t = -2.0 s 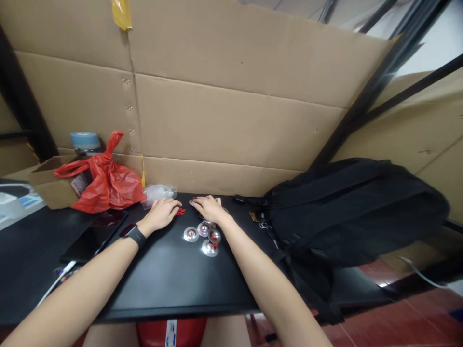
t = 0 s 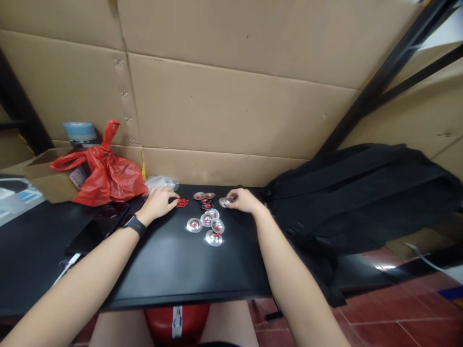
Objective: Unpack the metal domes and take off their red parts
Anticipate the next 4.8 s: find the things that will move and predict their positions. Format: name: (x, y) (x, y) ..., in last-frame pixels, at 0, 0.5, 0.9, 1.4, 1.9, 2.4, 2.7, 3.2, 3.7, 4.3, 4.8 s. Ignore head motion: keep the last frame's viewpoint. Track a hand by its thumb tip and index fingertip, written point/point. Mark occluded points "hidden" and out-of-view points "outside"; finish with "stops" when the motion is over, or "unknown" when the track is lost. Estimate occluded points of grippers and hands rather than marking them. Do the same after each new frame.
shiny metal dome: (209, 196) (209, 196) (217, 193) (198, 200) (207, 201) (224, 201) hidden hidden hidden hidden hidden
shiny metal dome: (199, 196) (199, 196) (199, 196) (199, 196) (199, 196) (199, 196) (199, 196) (201, 196) (196, 201) (224, 202) (225, 202)
left hand: (178, 200)/(180, 200) (179, 199)/(181, 197) (180, 197)/(183, 196) (197, 200)/(199, 198) (191, 200)/(191, 204) (181, 203)/(180, 203) (182, 200)/(182, 200) (185, 197)/(188, 196) (196, 201)/(196, 204) (180, 201)/(179, 201) (181, 202)/(183, 199)
right hand: (229, 206)/(227, 201) (220, 202)/(214, 198) (218, 195)/(210, 194) (203, 198)/(204, 188) (207, 193)/(207, 184) (228, 196)/(224, 195) (204, 200)/(198, 199) (204, 197)/(200, 195) (202, 197)/(203, 189) (228, 193)/(226, 192) unknown

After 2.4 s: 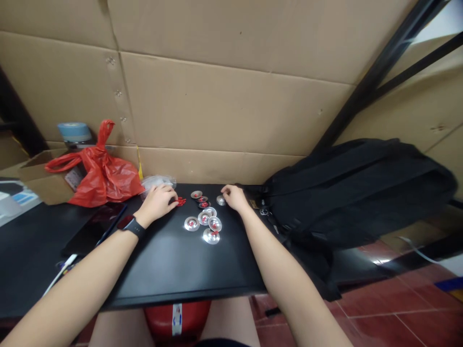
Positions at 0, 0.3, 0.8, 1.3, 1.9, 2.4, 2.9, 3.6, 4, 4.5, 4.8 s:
shiny metal dome: (196, 195) (196, 195) (198, 194) (193, 200) (221, 200) (222, 200) (222, 200) (222, 200) (222, 200) (222, 200) hidden
shiny metal dome: (203, 200) (203, 200) (203, 200) (203, 200) (203, 200) (203, 200) (203, 200) (204, 198) (209, 189) (194, 196) (191, 193)
left hand: (178, 202)/(177, 202) (179, 199)/(179, 199) (181, 196)/(185, 195) (193, 200)/(193, 203) (177, 200)/(176, 200) (178, 201)/(180, 198) (176, 199)/(179, 196) (178, 199)/(181, 197) (181, 201)/(184, 195) (195, 201)/(199, 190) (189, 194)/(182, 188)
right hand: (226, 194)/(221, 193) (201, 198)/(196, 197) (201, 195)/(197, 193) (198, 195)/(200, 187) (226, 191)/(223, 190) unknown

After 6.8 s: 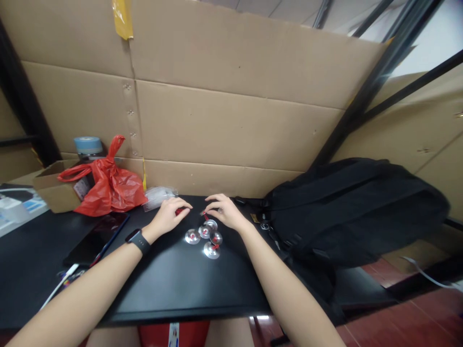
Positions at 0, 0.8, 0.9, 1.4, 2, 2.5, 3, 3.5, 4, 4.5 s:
shiny metal dome: (205, 214) (212, 203) (217, 204) (220, 210) (220, 210) (220, 210) hidden hidden hidden hidden
shiny metal dome: (210, 226) (210, 226) (210, 226) (210, 226) (202, 213) (221, 197) (219, 208) (221, 210) (223, 212) hidden
shiny metal dome: (205, 231) (205, 231) (205, 231) (205, 231) (195, 226) (181, 235) (181, 235) (181, 235) (182, 234) (184, 219)
left hand: (190, 210)/(192, 211) (180, 207)/(181, 210) (178, 208)/(179, 210) (179, 209)/(180, 206) (197, 215)/(200, 215) (188, 205)/(186, 208) (180, 208)/(179, 211) (181, 208)/(179, 211) (182, 236)/(185, 239) (186, 221)/(184, 226)
right hand: (207, 212)/(204, 214) (216, 202)/(213, 200) (221, 202)/(217, 199) (222, 209)/(219, 207) (204, 209)/(206, 216) (212, 198)/(217, 197) (215, 210)/(216, 209) (220, 216)/(218, 211) (225, 216)/(225, 213) (209, 215)/(207, 206)

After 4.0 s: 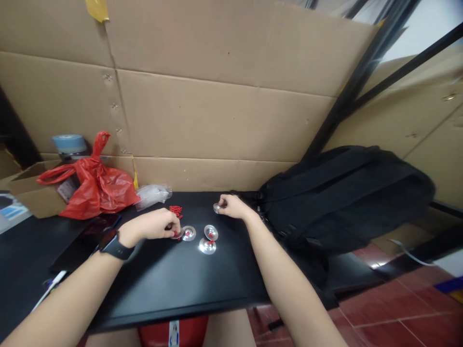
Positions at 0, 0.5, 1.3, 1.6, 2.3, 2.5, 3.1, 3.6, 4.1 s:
shiny metal dome: (176, 232) (178, 217) (218, 207) (218, 207) (220, 208) (220, 208) (220, 208) hidden hidden
shiny metal dome: (188, 233) (188, 233) (188, 233) (189, 234) (189, 217) (190, 209) (185, 206) (215, 202) (217, 206)
left hand: (175, 235)/(179, 238) (179, 220)/(178, 224) (180, 217)/(181, 217) (184, 235)/(192, 235) (188, 214)/(190, 215) (179, 206)/(183, 203) (182, 208)/(177, 198) (172, 211)/(173, 212) (181, 218)/(184, 216)
right hand: (219, 211)/(220, 208) (204, 212)/(201, 203) (218, 207)/(217, 205) (216, 212)/(215, 209) (187, 225)/(194, 221) (189, 216)/(196, 214) (186, 214)/(193, 197) (213, 206)/(214, 198) (217, 212)/(217, 206)

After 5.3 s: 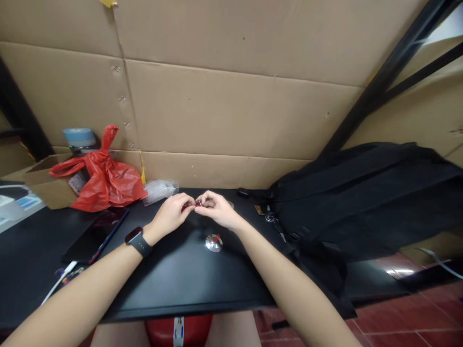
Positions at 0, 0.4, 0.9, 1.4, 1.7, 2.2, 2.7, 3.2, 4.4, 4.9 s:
shiny metal dome: (198, 204) (226, 205) (220, 201) (210, 215) (210, 220) (229, 201) hidden hidden hidden hidden
shiny metal dome: (213, 243) (213, 243) (213, 243) (213, 243) (213, 243) (213, 243) (214, 243) (196, 209) (227, 204) (215, 205)
left hand: (192, 206)/(193, 208) (178, 203)/(176, 205) (180, 200)/(178, 204) (179, 196)/(175, 206) (181, 197)/(177, 206) (183, 198)/(176, 208) (184, 199)/(178, 208) (194, 212)/(195, 211) (186, 207)/(181, 207) (184, 213)/(187, 201)
right hand: (196, 209)/(205, 205) (223, 207)/(227, 200) (217, 207)/(217, 197) (209, 220)/(207, 215) (211, 227)/(202, 213) (228, 198)/(229, 193) (218, 235)/(214, 226) (198, 212)/(204, 211) (225, 212)/(225, 204) (216, 213)/(216, 203)

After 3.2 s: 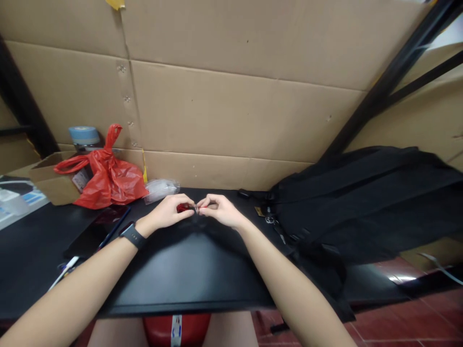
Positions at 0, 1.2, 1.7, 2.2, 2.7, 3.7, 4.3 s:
shiny metal dome: (197, 208) (227, 205) (216, 205) (206, 207) (206, 207) (206, 205) (205, 202)
left hand: (194, 212)/(195, 211) (187, 206)/(182, 207) (185, 212)/(188, 201) (189, 216)/(188, 200) (189, 218)/(185, 201) (190, 215)/(190, 214) (188, 206)/(193, 205)
right hand: (198, 212)/(205, 211) (225, 212)/(226, 204) (216, 214)/(217, 203) (209, 218)/(209, 200) (210, 225)/(212, 200) (204, 212)/(204, 198) (204, 204)/(204, 197)

